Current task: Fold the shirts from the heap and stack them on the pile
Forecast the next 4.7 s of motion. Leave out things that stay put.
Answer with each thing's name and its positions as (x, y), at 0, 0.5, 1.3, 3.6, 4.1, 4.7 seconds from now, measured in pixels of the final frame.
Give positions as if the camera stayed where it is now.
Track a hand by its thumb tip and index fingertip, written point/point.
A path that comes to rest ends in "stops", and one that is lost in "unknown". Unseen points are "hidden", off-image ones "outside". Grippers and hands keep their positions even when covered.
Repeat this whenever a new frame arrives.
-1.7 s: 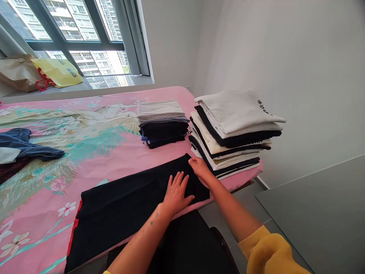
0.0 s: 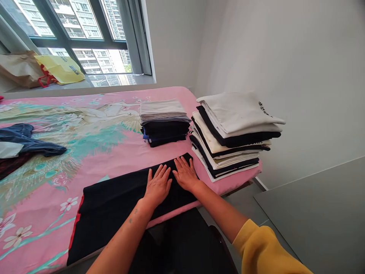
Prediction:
black T-shirt with red heart print: (139, 202) (145, 199) (148, 202) (174, 184) stops
left hand: (169, 180)/(171, 170) (146, 193)/(141, 180) (77, 232)/(67, 250) (187, 181)/(180, 168) (171, 173)/(170, 163) (148, 176)/(145, 182)
right hand: (175, 171)/(176, 159) (176, 177)/(179, 164) (86, 232)/(87, 212) (201, 167)/(190, 159) (177, 172)/(178, 161) unknown

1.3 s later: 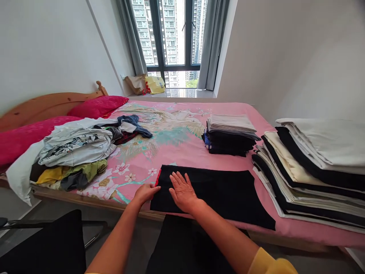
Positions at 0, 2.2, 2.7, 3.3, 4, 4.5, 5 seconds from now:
black T-shirt with red heart print: (210, 192) (235, 188) (232, 191) (230, 190) (230, 191) (238, 185) (225, 185)
left hand: (161, 187)/(154, 194) (249, 193)/(242, 177) (233, 178)/(231, 168) (211, 171)/(206, 176) (216, 169)/(213, 174) (231, 173)/(228, 170) (235, 223)/(243, 207)
right hand: (171, 188)/(171, 176) (273, 185)/(257, 173) (243, 178)/(242, 169) unknown

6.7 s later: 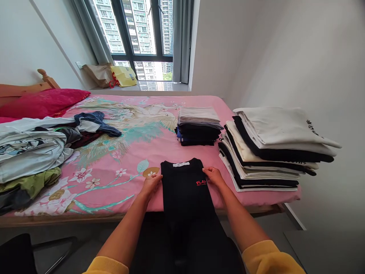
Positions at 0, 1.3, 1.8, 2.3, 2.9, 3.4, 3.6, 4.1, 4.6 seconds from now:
left hand: (164, 174)/(159, 180) (163, 175)/(157, 180) (163, 180)/(159, 183) (163, 182)/(159, 186) unknown
right hand: (202, 169)/(203, 173) (204, 170)/(207, 173) (206, 174)/(207, 176) (204, 174)/(206, 176) (204, 177)/(207, 179) (205, 179)/(210, 182) (204, 180)/(210, 184) (209, 200)/(216, 205) (212, 208)/(216, 209)

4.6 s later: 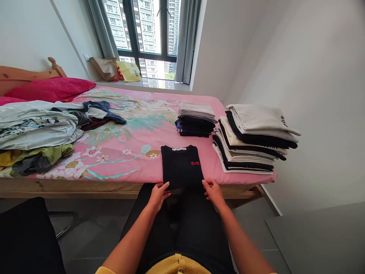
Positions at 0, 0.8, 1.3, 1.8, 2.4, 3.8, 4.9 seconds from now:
black T-shirt with red heart print: (182, 168) (182, 185) (192, 186) (294, 59) (308, 83) (319, 84) (287, 87)
left hand: (170, 182)/(166, 184) (170, 190)/(172, 189) unknown
right hand: (202, 181)/(205, 183) (200, 189)/(198, 187) (210, 182)/(206, 179) (302, 73)/(289, 72) (289, 106)/(283, 114) (294, 95)/(288, 93) (250, 104)/(253, 99)

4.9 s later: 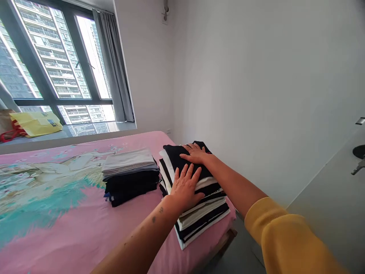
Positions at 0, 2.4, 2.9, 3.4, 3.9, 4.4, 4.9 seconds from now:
black T-shirt with red heart print: (188, 160) hidden hidden (200, 174) stops

